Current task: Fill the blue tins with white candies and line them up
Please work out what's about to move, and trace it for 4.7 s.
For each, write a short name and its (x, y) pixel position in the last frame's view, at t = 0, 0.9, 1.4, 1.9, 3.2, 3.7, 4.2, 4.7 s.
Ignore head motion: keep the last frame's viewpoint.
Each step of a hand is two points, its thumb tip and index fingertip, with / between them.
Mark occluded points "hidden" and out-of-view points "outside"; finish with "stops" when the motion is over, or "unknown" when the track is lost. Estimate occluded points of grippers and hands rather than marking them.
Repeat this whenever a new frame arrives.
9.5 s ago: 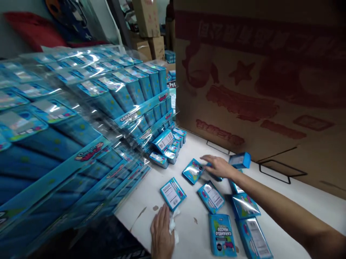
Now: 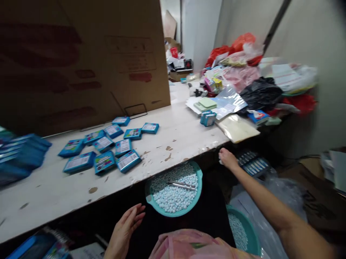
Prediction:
blue candy tin: (129, 161) (134, 169) (157, 204) (170, 205) (170, 188) (155, 195) (164, 188) (161, 190)
narrow metal scoop: (182, 186) (176, 185) (177, 183) (183, 188) (183, 181) (177, 181) (173, 182) (194, 177)
left hand: (138, 209)/(140, 204) (140, 177)/(128, 161) (152, 204)/(158, 201) (166, 219)/(158, 200) (171, 187)/(169, 185) (159, 203)/(154, 194) (168, 196)/(164, 187) (164, 196)/(160, 188)

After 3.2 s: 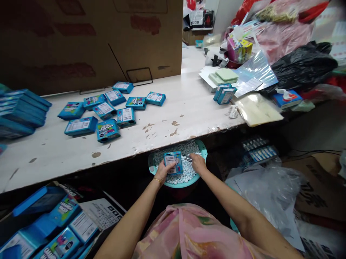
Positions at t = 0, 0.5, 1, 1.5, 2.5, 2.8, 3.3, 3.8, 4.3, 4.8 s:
blue candy tin: (173, 163) (158, 168) (168, 163) (164, 164) (166, 162) (167, 162) (163, 164) (162, 162) (163, 160) (165, 161)
narrow metal scoop: (188, 158) (182, 157) (179, 158) (202, 156) (180, 158) (176, 159) (197, 159) (188, 161) (176, 157) (173, 157)
left hand: (175, 162)/(173, 159) (162, 175)/(158, 166) (172, 170)/(169, 161) (168, 169)/(164, 161) (170, 167)/(166, 159) (171, 168)/(167, 160) (166, 167)/(162, 161) (165, 165)/(161, 160) (168, 166)/(164, 160) (170, 166)/(165, 159)
right hand: (194, 159)/(189, 158) (195, 157)/(191, 157) (193, 150)/(189, 152) (214, 153)/(209, 154) (193, 150)/(189, 152) (190, 150)/(186, 150) (210, 154)/(205, 156) (194, 158)/(191, 158) (191, 150)/(187, 151) (189, 150)/(184, 149)

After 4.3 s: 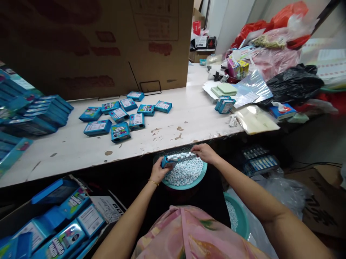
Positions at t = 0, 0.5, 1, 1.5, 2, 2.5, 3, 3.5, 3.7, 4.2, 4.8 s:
blue candy tin: (168, 161) (170, 162) (174, 164) (165, 164) (170, 162) (174, 162) (195, 111) (198, 112) stops
blue candy tin: (163, 106) (163, 106) (163, 106) (163, 106) (163, 106) (163, 106) (163, 106) (168, 114) (168, 129) (159, 166) (172, 166)
narrow metal scoop: (181, 156) (179, 155) (189, 164) (187, 157) (180, 158) (181, 145) (189, 103) (198, 111) (190, 133) (201, 162) (188, 162)
left hand: (173, 167)/(168, 161) (174, 167)/(170, 160) (177, 164)/(174, 161) (168, 169)/(163, 163) (174, 167)/(170, 160) (176, 167)/(172, 159) (167, 111)/(162, 106) (171, 114)/(163, 105) (170, 129)/(164, 120) (160, 172)/(155, 163) (170, 162)/(167, 159)
right hand: (194, 152)/(191, 153) (192, 151)/(188, 150) (193, 163)/(189, 163) (199, 156)/(196, 157) (194, 152)/(189, 154) (190, 158)/(189, 148) (198, 109)/(197, 107) (202, 116)/(200, 115) (200, 138)/(194, 140) (208, 165)/(209, 163) (190, 165)/(191, 164)

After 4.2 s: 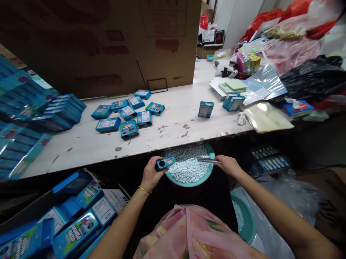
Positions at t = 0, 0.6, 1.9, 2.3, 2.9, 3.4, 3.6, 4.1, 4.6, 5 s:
blue candy tin: (165, 163) (178, 163) (179, 157) (180, 158) (178, 157) (182, 161) (176, 160) (178, 157) (174, 157) (181, 162)
narrow metal scoop: (208, 160) (194, 160) (185, 154) (188, 155) (191, 151) (193, 159) (192, 159) (188, 154) (197, 149) (194, 151)
left hand: (167, 168)/(163, 160) (177, 159)/(173, 156) (181, 162)/(179, 154) (182, 163)/(181, 155) (182, 162)/(179, 154) (182, 157)/(178, 155) (177, 158)/(172, 152) (181, 161)/(179, 153) (176, 161)/(172, 154) (181, 159)/(176, 154)
right hand: (215, 163)/(216, 161) (196, 163)/(197, 162) (191, 154)/(193, 149) (191, 155)/(193, 151) (198, 150)/(198, 147) (196, 160)/(193, 159) (199, 158)/(195, 158) (200, 150)/(196, 151) (212, 149)/(206, 149) (196, 160)/(193, 159)

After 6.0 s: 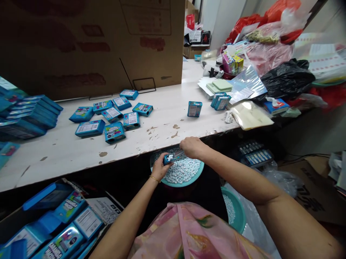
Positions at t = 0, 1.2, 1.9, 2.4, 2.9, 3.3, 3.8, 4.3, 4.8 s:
blue candy tin: (170, 158) (167, 159) (171, 160) (170, 157) (170, 158) (167, 160) (175, 147) (190, 117) (192, 114)
narrow metal scoop: hidden (177, 156) (186, 142) (184, 153) (181, 148) (180, 152) (174, 134) (187, 107) (203, 131)
left hand: (173, 163)/(169, 155) (171, 164)/(167, 155) (171, 163)/(166, 156) (175, 159)/(170, 152) (172, 162)/(169, 154) (170, 163)/(166, 155) (176, 149)/(171, 141) (161, 122)/(156, 115) (143, 114)/(150, 104)

